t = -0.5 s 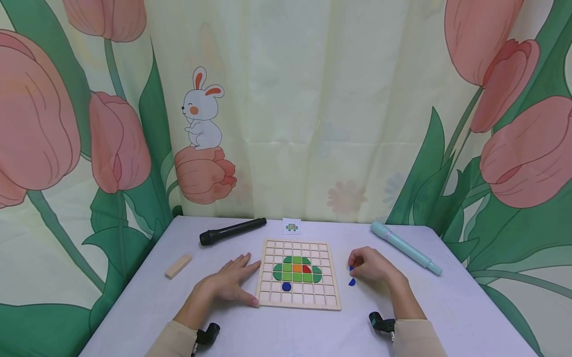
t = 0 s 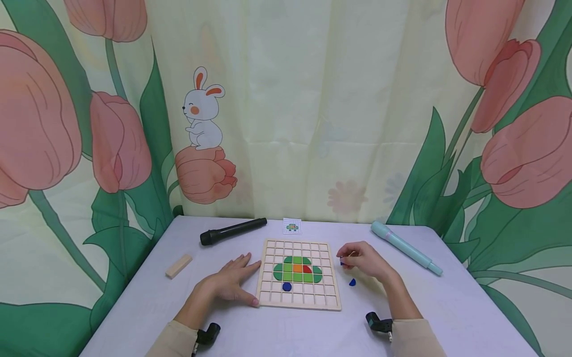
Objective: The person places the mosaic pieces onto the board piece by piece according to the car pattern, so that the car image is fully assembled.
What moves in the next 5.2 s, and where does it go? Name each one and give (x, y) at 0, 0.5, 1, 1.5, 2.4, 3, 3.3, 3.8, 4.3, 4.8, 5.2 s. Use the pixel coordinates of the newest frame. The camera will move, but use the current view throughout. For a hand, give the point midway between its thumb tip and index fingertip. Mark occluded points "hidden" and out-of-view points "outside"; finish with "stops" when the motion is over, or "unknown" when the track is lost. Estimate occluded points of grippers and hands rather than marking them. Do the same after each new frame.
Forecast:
blue semicircle mosaic piece: (342, 264) (327, 267) (315, 280) (309, 289) stops
right hand: (342, 260) (328, 264) (317, 276) (312, 286) (312, 290) (312, 286) (317, 277) (334, 263) (345, 266) (352, 282) (355, 284)

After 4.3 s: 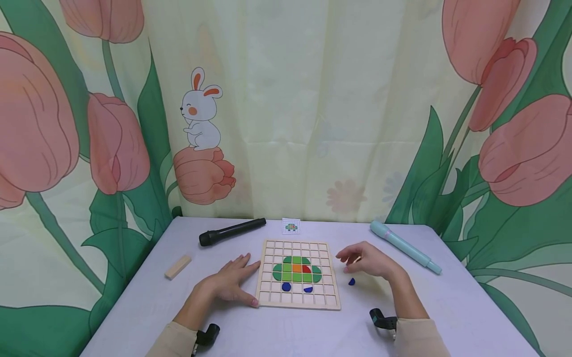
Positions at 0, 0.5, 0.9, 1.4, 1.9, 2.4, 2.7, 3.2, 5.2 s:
blue semicircle mosaic piece: (351, 282) (351, 282) (351, 282) (349, 280) (346, 279) (341, 277) (334, 271) (323, 270) (308, 285)
right hand: (344, 266) (352, 281) (355, 284) (354, 283) (351, 283) (344, 280) (336, 273) (323, 269) (310, 286)

